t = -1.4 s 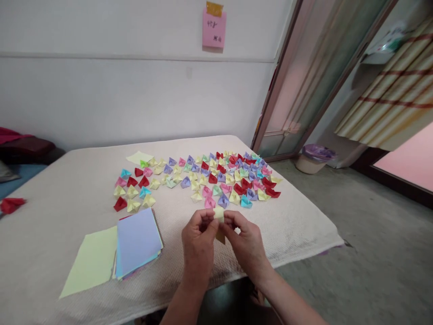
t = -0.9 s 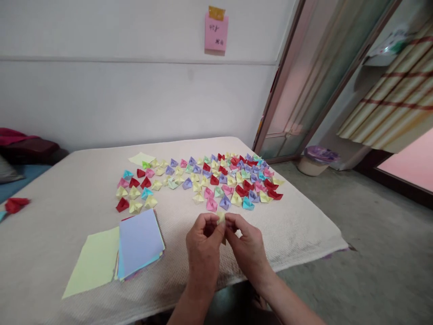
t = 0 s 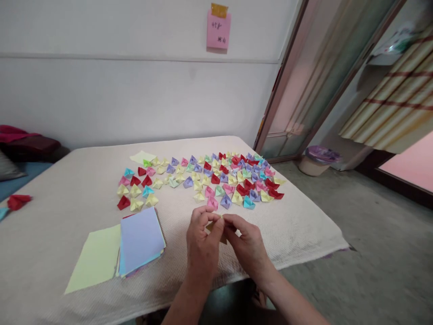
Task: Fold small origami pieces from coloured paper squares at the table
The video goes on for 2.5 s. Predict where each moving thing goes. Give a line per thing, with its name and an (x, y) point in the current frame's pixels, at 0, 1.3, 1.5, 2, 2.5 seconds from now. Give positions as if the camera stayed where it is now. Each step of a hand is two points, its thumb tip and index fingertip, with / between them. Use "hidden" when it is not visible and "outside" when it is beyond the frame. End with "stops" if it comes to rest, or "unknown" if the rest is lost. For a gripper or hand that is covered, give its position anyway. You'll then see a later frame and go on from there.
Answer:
left hand: (218, 218)/(221, 222) (223, 219)/(215, 210) (224, 219)/(215, 209) (221, 217)/(219, 214) (218, 217)/(220, 219)
right hand: (223, 225)/(218, 224) (225, 224)/(225, 215) stops

